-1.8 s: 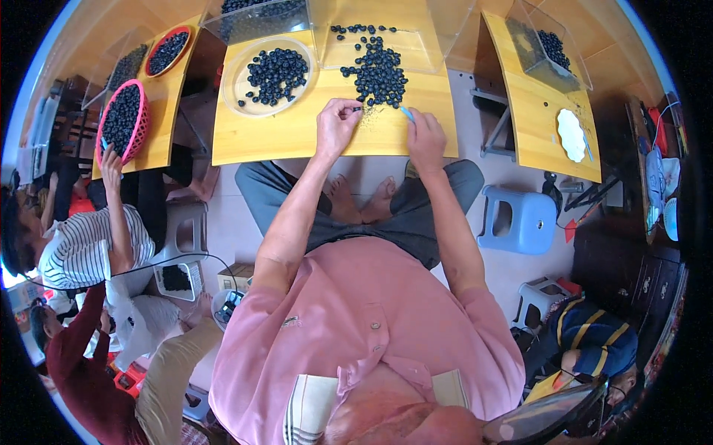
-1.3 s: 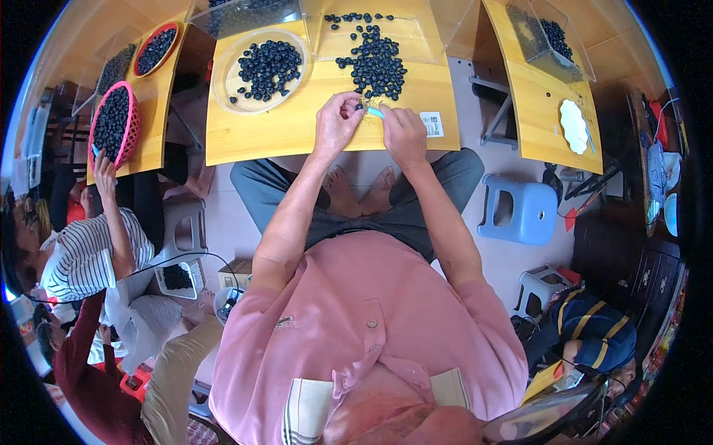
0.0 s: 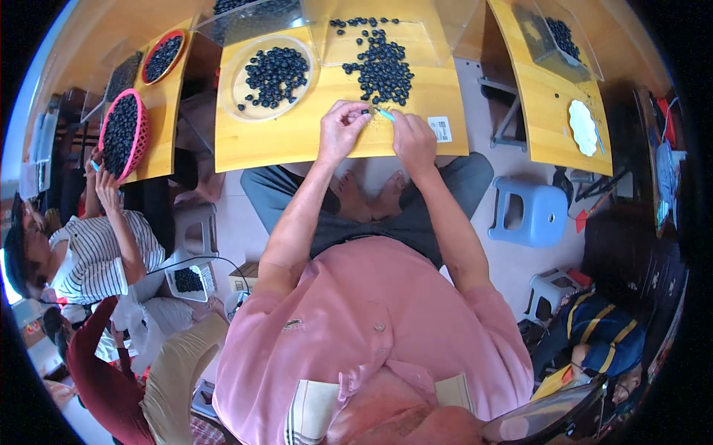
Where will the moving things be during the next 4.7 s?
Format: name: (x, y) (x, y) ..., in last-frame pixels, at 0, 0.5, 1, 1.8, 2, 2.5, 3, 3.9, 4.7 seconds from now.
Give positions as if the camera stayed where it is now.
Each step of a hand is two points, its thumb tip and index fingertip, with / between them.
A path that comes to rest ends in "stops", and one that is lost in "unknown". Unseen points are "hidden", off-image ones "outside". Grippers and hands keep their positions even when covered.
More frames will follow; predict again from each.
small black bean: hidden hidden (365, 96) (368, 113) (371, 114) (371, 116) (364, 111) hidden hidden
left hand: (368, 116)/(366, 105) (303, 81)/(298, 73) (366, 102)/(361, 91) (372, 116)/(367, 107) (373, 117)/(368, 106) (372, 119)/(370, 106) (368, 115)/(364, 105) (342, 84)/(352, 62) (356, 92)/(346, 86)

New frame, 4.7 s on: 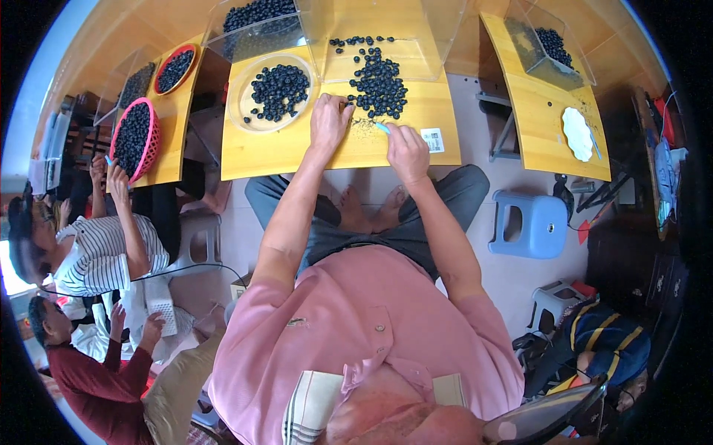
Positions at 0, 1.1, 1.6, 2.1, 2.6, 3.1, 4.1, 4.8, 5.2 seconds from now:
small black bean: (349, 102) (367, 127) (364, 125) (340, 112) hidden hidden hidden hidden hidden
small black bean: hidden hidden hidden (355, 98) (352, 97) (345, 109) (365, 129) (361, 127) hidden
left hand: (352, 107)/(344, 101) (369, 131)/(365, 116) (367, 129)/(362, 117) (340, 116)/(338, 112) (348, 101)/(347, 89) (348, 113)/(344, 107) (368, 133)/(363, 116) (364, 131)/(361, 123) (290, 89)/(288, 78)

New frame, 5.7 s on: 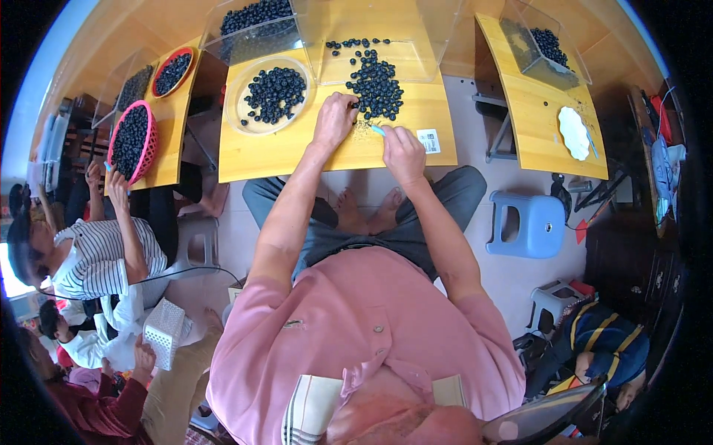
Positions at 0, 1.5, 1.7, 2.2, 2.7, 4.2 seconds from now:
small black bean: (354, 106) (365, 130) (365, 131) (363, 128) hidden hidden
left hand: (356, 110)/(354, 99) (368, 135)/(365, 119) (368, 136)/(364, 119) (365, 132)/(360, 119) (295, 101)/(292, 95) (365, 134)/(363, 124)

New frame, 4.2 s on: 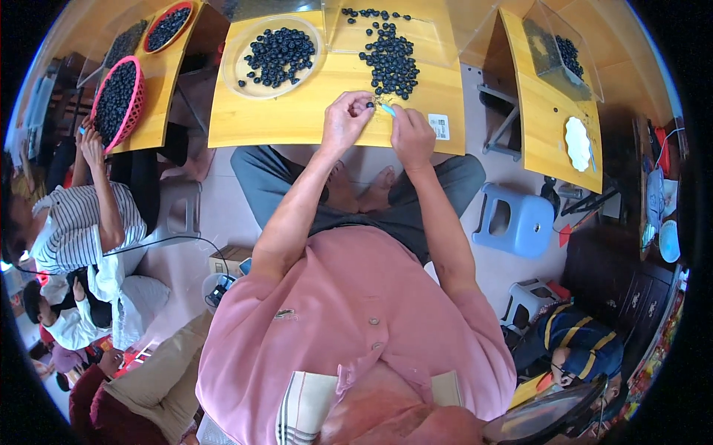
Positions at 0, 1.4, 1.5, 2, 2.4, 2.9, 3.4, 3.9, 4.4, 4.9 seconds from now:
small black bean: (370, 105) (317, 69) hidden hidden hidden hidden hidden hidden hidden hidden
small black bean: hidden hidden hidden (374, 89) (349, 93) (367, 106) stops
left hand: (371, 109)/(371, 98) (317, 79)/(316, 70) (291, 60)/(288, 46) (377, 95)/(374, 86) (349, 97)/(348, 89) (369, 110)/(366, 96) stops

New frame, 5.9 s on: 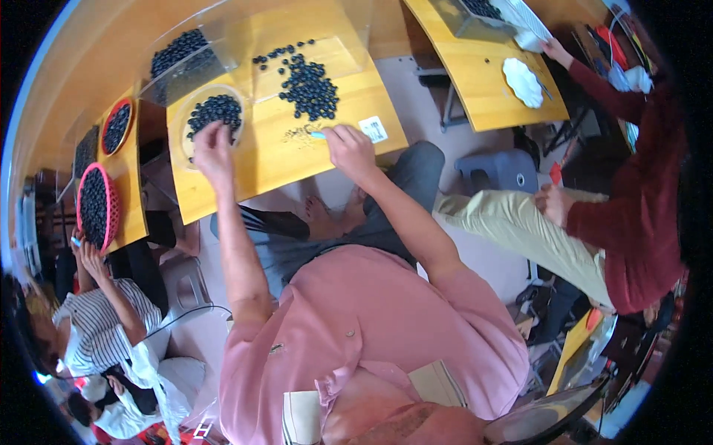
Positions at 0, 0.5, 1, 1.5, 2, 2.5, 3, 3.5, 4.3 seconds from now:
small black bean: hidden hidden (296, 113) (299, 134) (302, 134) (308, 137) (309, 138) (310, 136) (304, 135)
left hand: (223, 128)/(220, 122) (280, 124)/(278, 117) (303, 116)/(292, 109) (307, 135)/(303, 127) (308, 137)/(305, 129) (313, 139)/(304, 127) (313, 141)/(303, 125) (316, 138)/(302, 125) (310, 138)/(302, 130)

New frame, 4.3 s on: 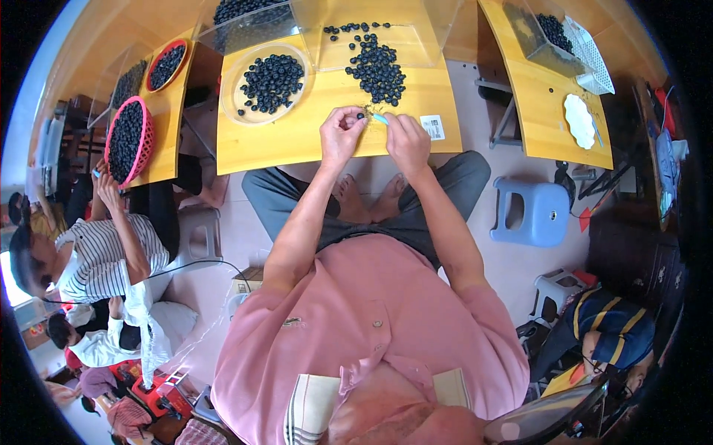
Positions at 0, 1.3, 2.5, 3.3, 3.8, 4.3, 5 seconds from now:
small black bean: hidden hidden hidden (368, 97) (360, 114) (367, 118) (365, 118)
left hand: (365, 120)/(359, 110) (366, 121)/(359, 108) (320, 99)/(319, 92) (374, 103)/(365, 95) (365, 119)/(362, 108) stops

